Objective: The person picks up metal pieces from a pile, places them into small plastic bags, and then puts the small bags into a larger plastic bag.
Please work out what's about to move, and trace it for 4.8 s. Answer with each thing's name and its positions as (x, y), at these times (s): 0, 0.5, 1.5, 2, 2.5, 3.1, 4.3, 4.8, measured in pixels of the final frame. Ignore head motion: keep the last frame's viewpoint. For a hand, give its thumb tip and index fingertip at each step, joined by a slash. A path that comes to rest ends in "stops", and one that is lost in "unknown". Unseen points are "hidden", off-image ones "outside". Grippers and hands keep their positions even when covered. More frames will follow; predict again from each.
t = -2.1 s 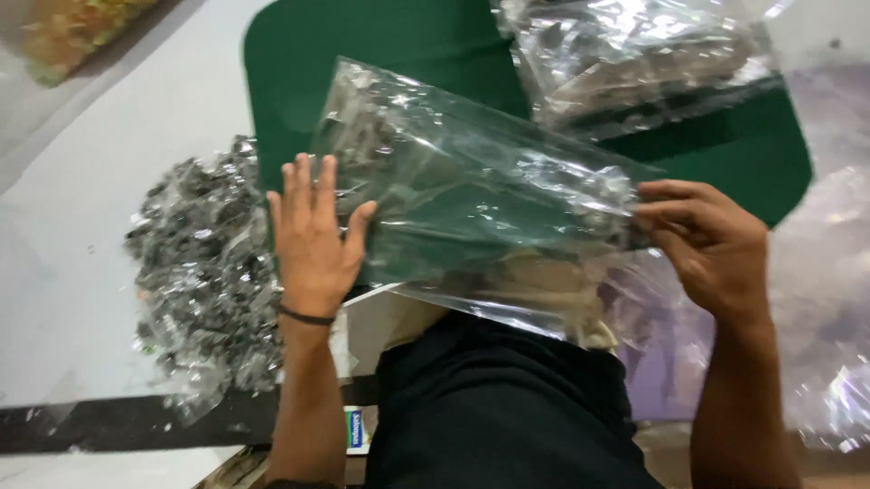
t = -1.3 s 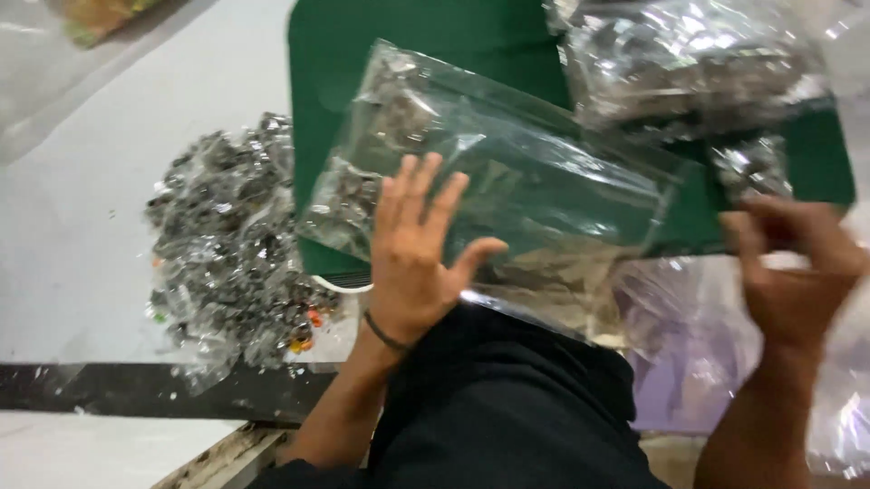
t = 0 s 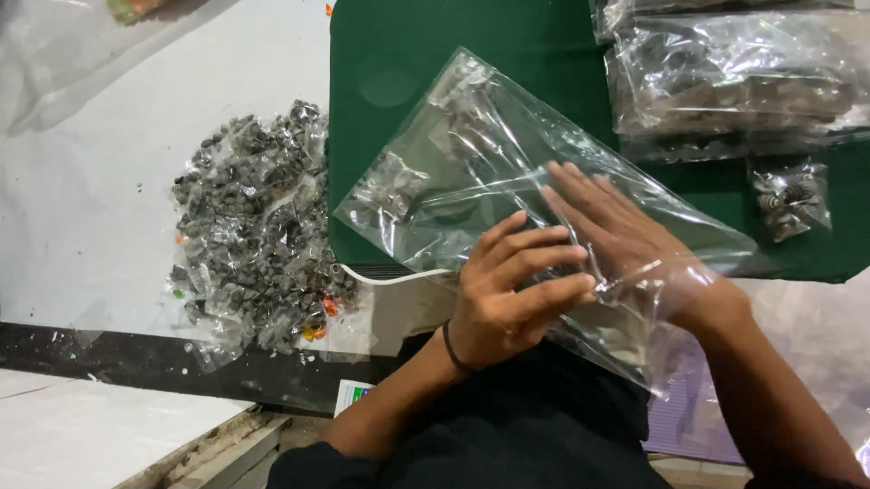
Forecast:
large clear plastic bag: (530, 217) (525, 217) (514, 215) (516, 214) (515, 214) (515, 217) (540, 246) (541, 204)
left hand: (582, 291)/(591, 281) (548, 268)/(538, 239) (451, 210)/(406, 150) (452, 202)/(412, 147) (453, 204)/(416, 150) (453, 207)/(416, 153) (490, 194)/(494, 128) (457, 178)/(442, 108)
right hand: (563, 291)/(545, 191) (515, 230)/(489, 163) (481, 203)/(462, 151) (478, 197)/(458, 145) (479, 205)/(465, 154) (475, 207)/(464, 153) (619, 327)/(583, 272) (815, 191)/outside

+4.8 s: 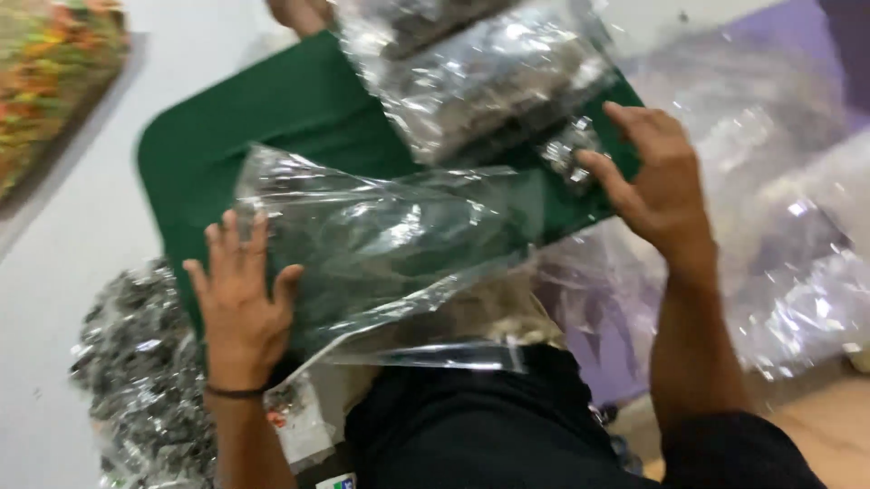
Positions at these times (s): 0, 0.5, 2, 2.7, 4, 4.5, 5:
large clear plastic bag: (387, 258) (373, 257) (355, 244) stops
small bag of metal pieces: (571, 153) (571, 153) (419, 304) (431, 311) (417, 280) (401, 284) (420, 293)
left hand: (302, 269)/(261, 215) (312, 264)/(252, 214) (394, 317)/(392, 290) (373, 308)/(393, 296) (388, 322)/(365, 274) (393, 315)/(354, 267) (400, 321)/(371, 268)
right hand: (580, 160)/(605, 109) (585, 177)/(618, 115) (414, 307)/(405, 291) (436, 291)/(405, 299) (400, 289)/(405, 284) (408, 315)/(396, 325) (404, 329)/(392, 266)

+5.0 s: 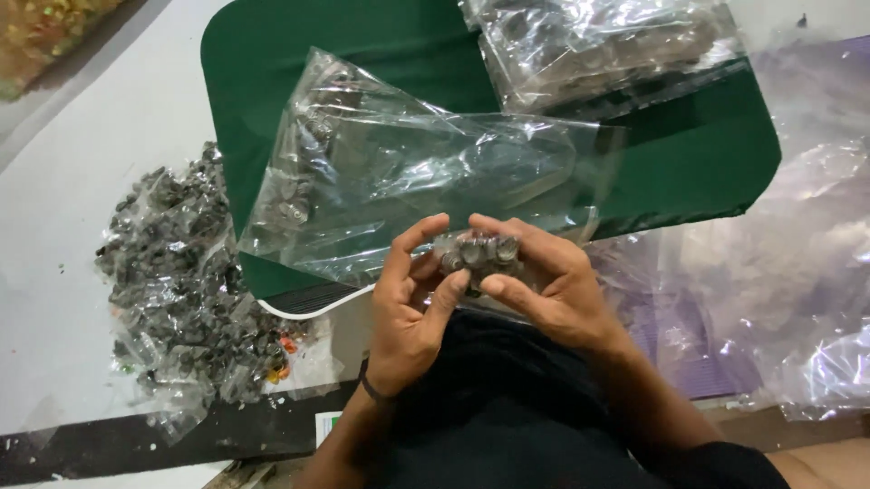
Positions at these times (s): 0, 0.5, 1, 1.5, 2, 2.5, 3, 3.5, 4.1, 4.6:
large clear plastic bag: (421, 183) (421, 183) (421, 183) (421, 183) (423, 195) (402, 197) (381, 206) (396, 198) (389, 195) (387, 190)
small bag of metal pieces: (478, 255) (509, 279) (652, 166) (622, 156) (600, 185) (511, 248) (477, 266) (555, 197) (583, 230) (559, 238)
left hand: (469, 278)/(448, 217) (485, 293)/(473, 236) (534, 325)/(539, 277) (538, 306)/(535, 271) (546, 314)/(544, 278) (545, 340)/(522, 318) (538, 332)/(525, 311) (520, 289)/(473, 239) (471, 239)/(462, 237) (482, 243)/(473, 241)
right hand: (472, 287)/(471, 219) (519, 314)/(510, 254) (665, 190)/(687, 152) (631, 183)/(647, 150) (618, 204)/(625, 165) (512, 257)/(510, 221) (489, 270)/(481, 241) (582, 217)/(585, 180) (612, 237)/(614, 219) (578, 235)/(571, 218)

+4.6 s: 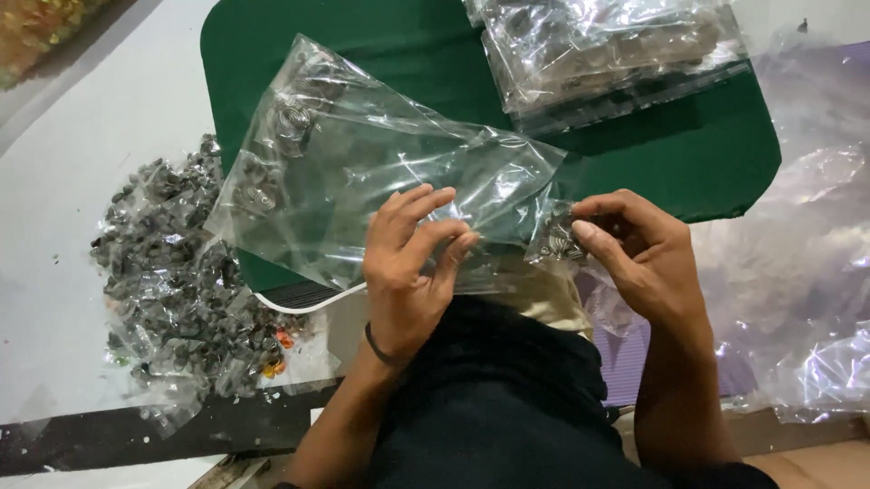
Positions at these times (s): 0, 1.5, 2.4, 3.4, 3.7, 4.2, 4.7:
large clear plastic bag: (387, 183) (460, 229) (468, 227) (477, 232) (469, 228) (470, 225) (469, 220)
small bag of metal pieces: (559, 234) (382, 203) (401, 194) (392, 211) (391, 215) (405, 236) (413, 236)
left hand: (483, 236)/(473, 234) (323, 165)/(291, 112) (366, 143)/(326, 62) (373, 160)/(355, 77) (366, 138)/(336, 63) (370, 135)/(363, 93) (351, 130)/(344, 90)
right hand: (578, 230)/(571, 214) (420, 267)/(384, 203) (423, 250)/(410, 185) (432, 251)/(402, 215) (454, 252)/(404, 219) (465, 301)/(417, 241) (475, 262)/(426, 237)

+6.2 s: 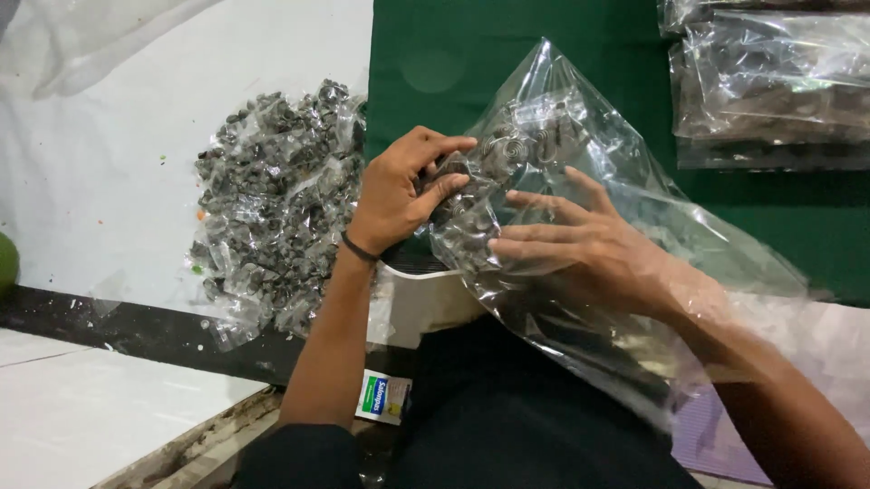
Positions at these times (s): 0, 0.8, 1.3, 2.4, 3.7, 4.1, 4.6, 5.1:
large clear plastic bag: (591, 231) (574, 221) stops
left hand: (467, 183)/(472, 143) (564, 265)/(576, 203) (540, 253)/(573, 212) (501, 240)/(452, 167) (501, 237)/(443, 167) stops
right hand: (553, 276)/(499, 250) (531, 261)/(518, 235) (530, 253)/(497, 207) (519, 230)/(471, 196) (521, 221)/(535, 138) (529, 216)/(527, 153) (527, 216)/(536, 144) (528, 216)/(533, 154)

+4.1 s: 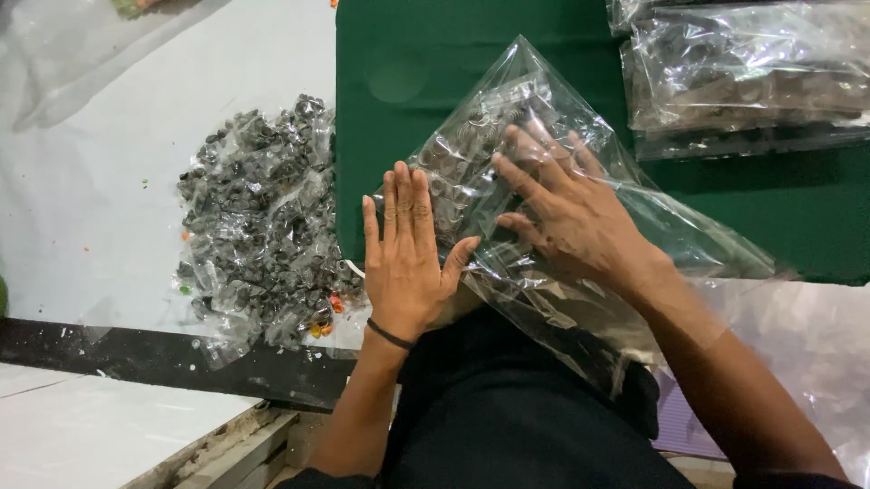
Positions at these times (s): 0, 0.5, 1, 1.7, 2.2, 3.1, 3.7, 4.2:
left hand: (477, 239)/(417, 174) (477, 236)/(420, 173) (477, 237)/(421, 173) (477, 237)/(421, 175) (476, 236)/(421, 174) (478, 238)/(422, 175) (474, 239)/(421, 175) (468, 228)/(419, 154)

